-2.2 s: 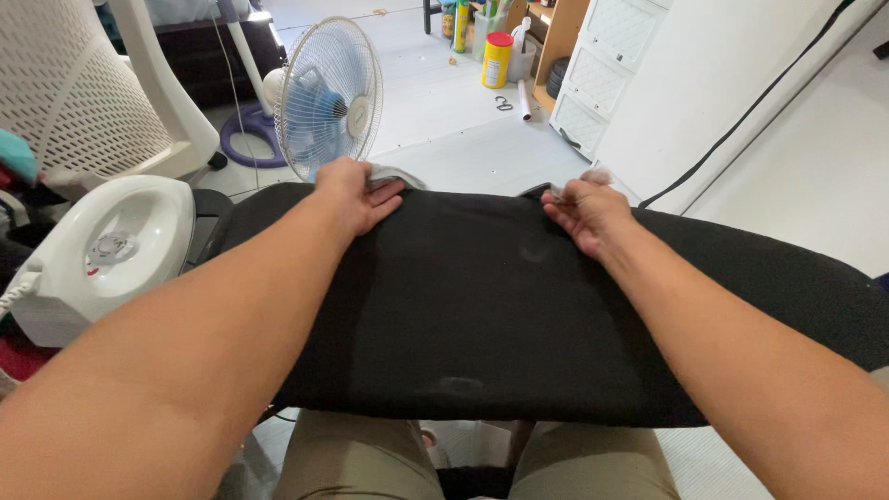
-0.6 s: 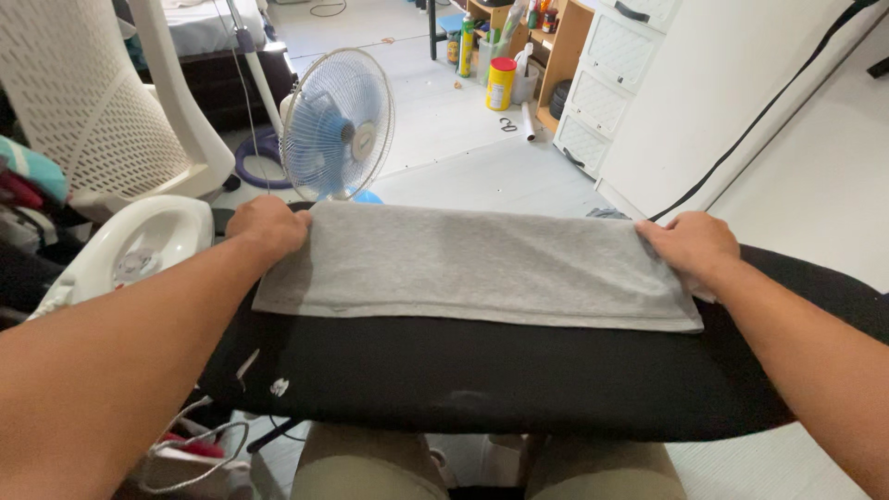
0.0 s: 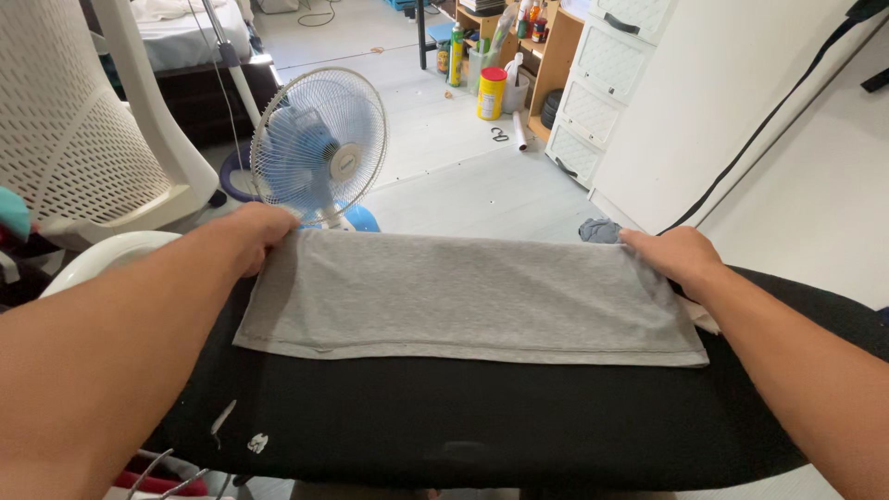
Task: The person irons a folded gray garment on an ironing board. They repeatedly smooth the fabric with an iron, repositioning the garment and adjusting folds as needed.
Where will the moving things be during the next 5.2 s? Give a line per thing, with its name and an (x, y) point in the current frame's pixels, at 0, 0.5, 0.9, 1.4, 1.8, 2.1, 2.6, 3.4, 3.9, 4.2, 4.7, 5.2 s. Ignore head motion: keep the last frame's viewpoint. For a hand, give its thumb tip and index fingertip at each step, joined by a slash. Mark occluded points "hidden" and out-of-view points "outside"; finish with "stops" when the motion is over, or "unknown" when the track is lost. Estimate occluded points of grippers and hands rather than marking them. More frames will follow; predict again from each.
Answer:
left hand: (297, 221)/(290, 233) (308, 236)/(299, 241) (308, 233)/(298, 237) (276, 238)/(281, 232) (280, 223)/(276, 225) (281, 222)/(277, 227) (304, 221)/(287, 249) (267, 291)/(262, 315) (267, 322)/(264, 321) (268, 320)/(267, 323) (257, 322)/(255, 322) (245, 314)/(250, 324)
right hand: (627, 239)/(646, 269) (626, 251)/(646, 260) (637, 239)/(650, 257) (632, 231)/(646, 254) (630, 238)/(636, 247) (632, 243)/(635, 244) (636, 242)/(641, 245) (660, 318)/(673, 326) (667, 332)/(684, 336) (706, 310)/(698, 330) (726, 305)/(709, 320) (679, 341)/(682, 334)

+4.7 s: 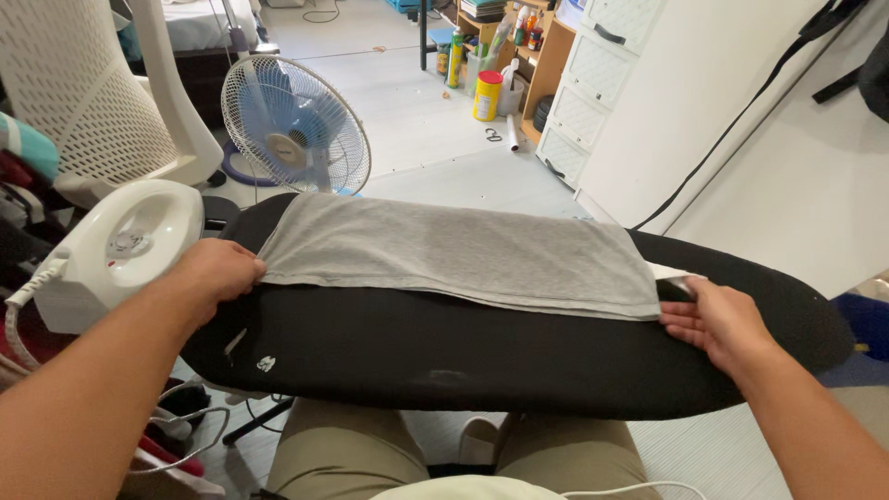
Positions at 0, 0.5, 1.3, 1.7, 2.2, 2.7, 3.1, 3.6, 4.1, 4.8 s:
gray folded garment: (458, 253) (457, 254) (455, 162) (455, 206) (460, 226) (457, 243) (442, 241) (441, 242) (448, 239) (459, 239)
left hand: (259, 272)/(257, 273) (249, 263)/(253, 274) (267, 130)/(291, 132) (263, 181)/(276, 181) (232, 215)/(245, 217) (261, 226)/(241, 226) (275, 185)/(264, 191) (273, 185)/(262, 191) (281, 216)/(261, 219) (259, 235)/(258, 232)
right hand: (688, 272)/(674, 288) (646, 305)/(650, 302) (650, 167)/(631, 171) (645, 217)/(633, 225) (681, 265)/(664, 267) (641, 252)/(663, 269) (637, 196)/(642, 238) (619, 223)/(645, 235) (627, 260)/(649, 251) (646, 276)/(636, 279)

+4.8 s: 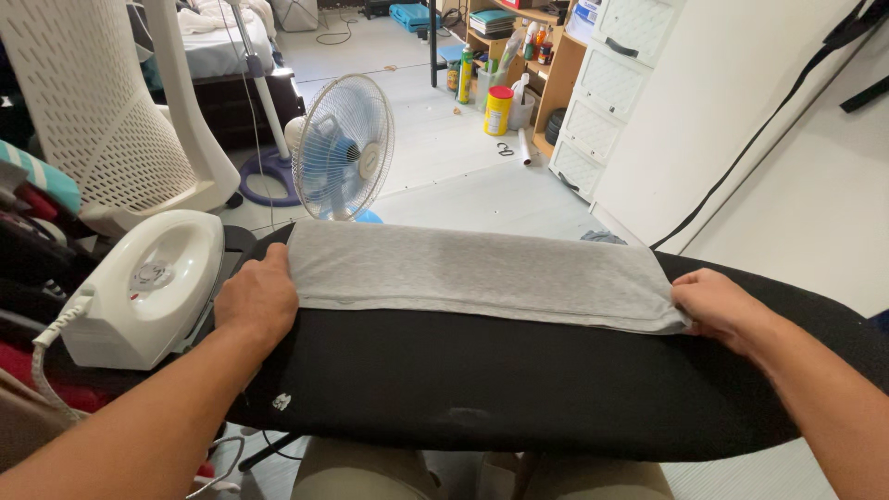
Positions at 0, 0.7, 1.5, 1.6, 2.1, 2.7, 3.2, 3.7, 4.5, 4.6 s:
white clothes iron: (144, 287) (144, 287) (144, 287) (144, 287) (159, 287) (202, 328) (272, 284) (284, 257) (409, 315) (436, 317)
left hand: (274, 271)/(273, 267) (278, 275)/(289, 261) (274, 295)/(282, 289) (275, 295)/(286, 290) (178, 247)/(150, 233) (284, 264)/(272, 286) (310, 215)/(286, 228) (314, 206)/(293, 220) (427, 275)/(410, 269) (452, 279)/(432, 274)
right hand: (677, 304)/(665, 306) (663, 316)/(669, 303) (442, 287)/(452, 246) (383, 301)/(389, 256) (366, 332)/(370, 286) (371, 322)/(372, 272) (594, 282)/(608, 253) (627, 312)/(641, 281) (636, 317)/(654, 285) (638, 318)/(656, 286)

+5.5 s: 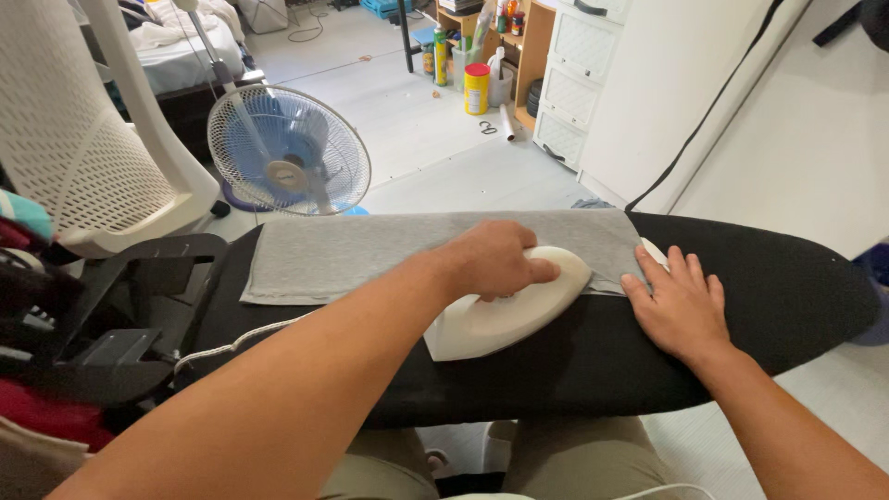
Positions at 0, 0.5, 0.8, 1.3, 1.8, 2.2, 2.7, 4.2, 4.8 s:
white clothes iron: (504, 303) (377, 251) (416, 252) (513, 283) (566, 289) (599, 258) (605, 302) (485, 277) (352, 267)
left hand: (556, 274)/(530, 271) (406, 197)/(381, 210) (447, 203)/(417, 210) (559, 253)/(534, 256) (606, 235)/(579, 266) (629, 202)/(613, 232) (642, 250)/(621, 265) (496, 216)/(482, 216) (361, 208)/(350, 220)
right hand: (627, 281)/(641, 248) (626, 279)/(640, 247) (633, 275)/(648, 244) (646, 276)/(660, 288) (652, 277)/(667, 290) (655, 278)/(675, 277) (672, 272)/(680, 260) (630, 288)/(636, 273) (632, 288)/(638, 273)

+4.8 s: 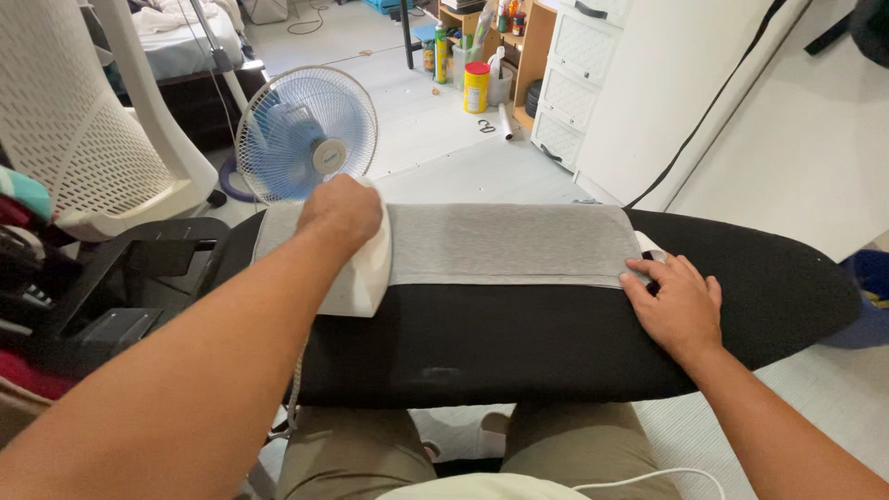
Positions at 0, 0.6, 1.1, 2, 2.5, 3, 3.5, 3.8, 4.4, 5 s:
white clothes iron: (354, 250) (254, 280) (235, 333) (250, 239) (254, 272) (374, 276) (468, 280) (522, 285) (604, 285) (598, 299)
left hand: (364, 192)/(352, 205) (256, 220)/(246, 249) (244, 257)/(221, 276) (261, 178)/(248, 206) (293, 237)/(278, 246) (410, 252)/(392, 258) (512, 260)/(488, 262) (573, 266)/(547, 260) (658, 260)/(622, 255) (644, 260)/(610, 262)
right hand: (625, 279)/(632, 265) (619, 272)/(630, 257) (481, 226)/(505, 197) (494, 265)/(518, 228) (627, 274)/(649, 291) (635, 275)/(652, 295) (641, 274)/(656, 290) (643, 274)/(662, 283) (667, 286)/(685, 263) (662, 280)/(664, 261)

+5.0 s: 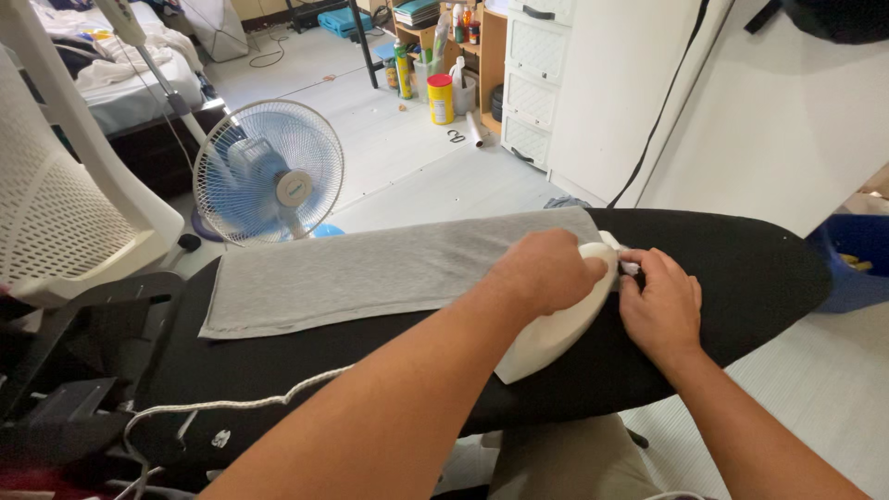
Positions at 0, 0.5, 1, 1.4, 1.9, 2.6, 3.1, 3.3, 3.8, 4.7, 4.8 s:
white clothes iron: (558, 311) (561, 287) (525, 272) (445, 277) (325, 293) (267, 290) (239, 293) (211, 337) (185, 391) (195, 300) (185, 310)
left hand: (597, 266)/(566, 270) (588, 235)/(571, 241) (537, 217)/(529, 219) (444, 218)/(441, 224) (320, 228)/(317, 240) (262, 212)/(269, 227) (217, 233)/(218, 249) (217, 268)/(212, 301) (183, 314)/(173, 338) (210, 239)/(197, 263) (210, 257)/(203, 268)
right hand: (625, 279)/(625, 259) (612, 282)/(608, 269) (598, 282)/(606, 271) (597, 282)/(605, 270) (597, 283)/(607, 272) (600, 284)/(610, 273) (599, 285)/(608, 274) (583, 277)/(588, 252) (406, 269)/(424, 226) (510, 258)/(531, 231) (576, 257)/(600, 242)

